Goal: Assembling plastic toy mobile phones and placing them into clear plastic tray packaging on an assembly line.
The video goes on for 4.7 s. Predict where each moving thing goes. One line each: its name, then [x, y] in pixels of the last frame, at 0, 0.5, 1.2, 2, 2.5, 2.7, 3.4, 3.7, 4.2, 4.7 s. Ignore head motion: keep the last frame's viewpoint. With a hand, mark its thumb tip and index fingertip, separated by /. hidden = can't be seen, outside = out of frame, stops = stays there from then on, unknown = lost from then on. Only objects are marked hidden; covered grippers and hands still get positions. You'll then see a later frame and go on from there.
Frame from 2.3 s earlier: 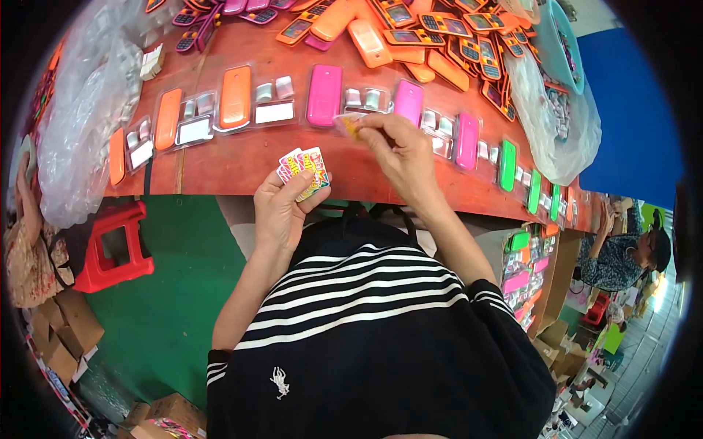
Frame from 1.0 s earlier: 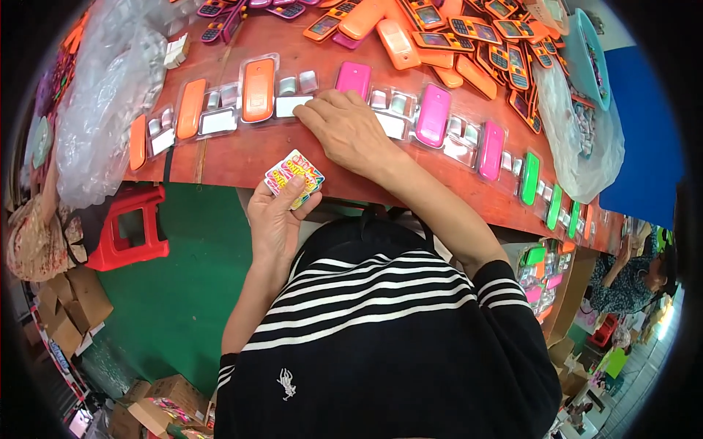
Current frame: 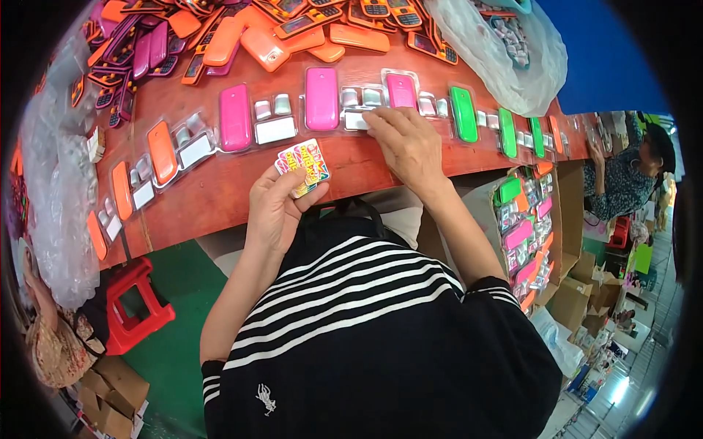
stack of colorful cards: [303, 165] [354, 157] [399, 155] [441, 157] [480, 171] [481, 169] [489, 177] [496, 176] [498, 171] [498, 170]
left hand: [300, 167]/[305, 157] [364, 160]/[367, 153] [400, 158]/[404, 151] [440, 158]/[449, 154] [485, 173]/[482, 168] [491, 169]/[487, 167] [494, 175]/[493, 176] [500, 174]/[497, 174] [503, 172]/[500, 170] [500, 170]/[500, 168]
right hand: [378, 130]/[370, 115] [446, 142]/[440, 126] [449, 147]/[451, 134] [497, 148]/[494, 136] [495, 175]/[491, 168] [533, 167]/[535, 161] [504, 180]/[500, 175] [511, 184]/[510, 178] [548, 163]/[548, 159] [542, 161]/[541, 153]

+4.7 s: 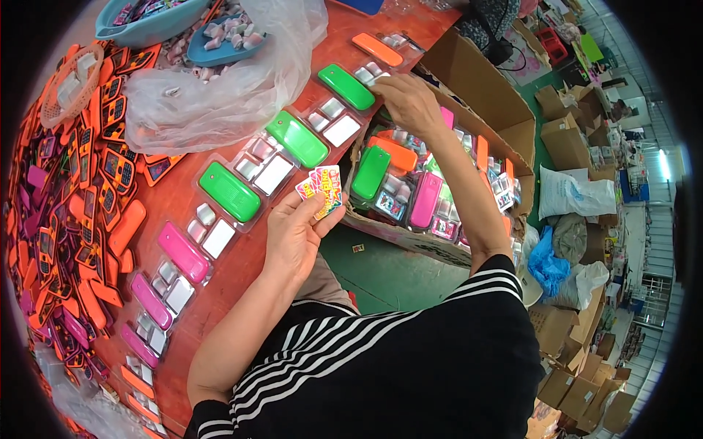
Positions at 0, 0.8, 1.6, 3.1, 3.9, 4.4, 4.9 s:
stack of colorful cards: [321, 190] [322, 175] [290, 200] [265, 220] [256, 223] [224, 261] [118, 389]
white-backed printed card: hidden [362, 114] [400, 52] [405, 48] stops
left hand: [318, 194]/[326, 181] [318, 173]/[324, 170] [281, 202]/[288, 193] [258, 225]/[265, 216] [249, 225]/[258, 213] [206, 275]/[222, 252] [123, 388]/[119, 380]
right hand: [389, 94]/[379, 88] [374, 111]/[369, 113] [409, 60]/[402, 44] [411, 50]/[414, 49] [418, 37]/[419, 29] [239, 258]/[219, 231] [210, 328]/[195, 323]

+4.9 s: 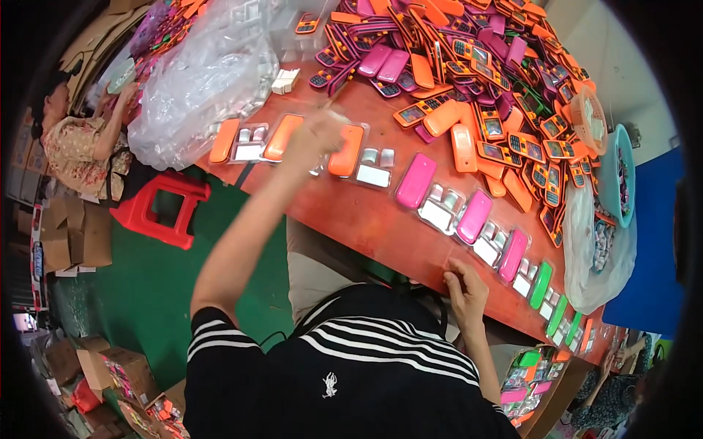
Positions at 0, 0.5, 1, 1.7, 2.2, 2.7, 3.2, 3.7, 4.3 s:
bunch of pink candy packets: hidden hidden hidden hidden [634, 186] [602, 199] [555, 248] [551, 251] [527, 268]
left hand: [337, 125]/[340, 119] [271, 69]/[279, 61] [349, 56]/[348, 42] [493, 207]/[504, 196] [504, 216]/[509, 209] [605, 192]/[598, 196] [562, 242]/[561, 241] [561, 248]/[557, 246] [536, 266]/[533, 261]
right hand: [446, 274]/[451, 260] [436, 267]/[439, 260] [500, 262]/[504, 247] [606, 188]/[613, 192] [627, 183]/[629, 192] [605, 197]/[601, 194] [575, 260]/[563, 254] [571, 286]/[565, 280] [571, 259]/[573, 253]

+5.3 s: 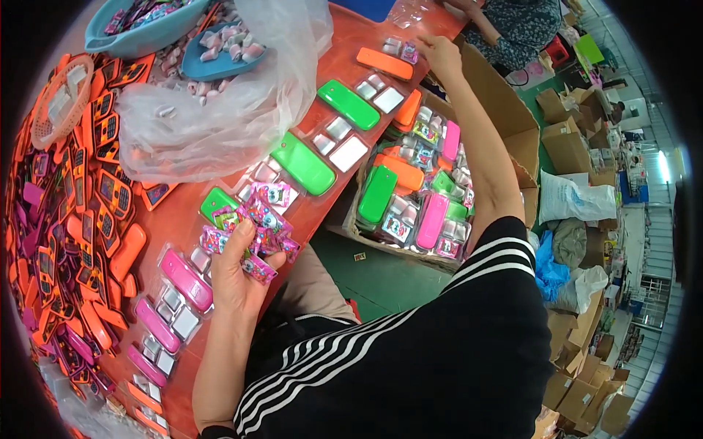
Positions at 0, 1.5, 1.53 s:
right hand: [414, 45]/[419, 38] [390, 86]/[385, 79] [392, 85]/[387, 77]

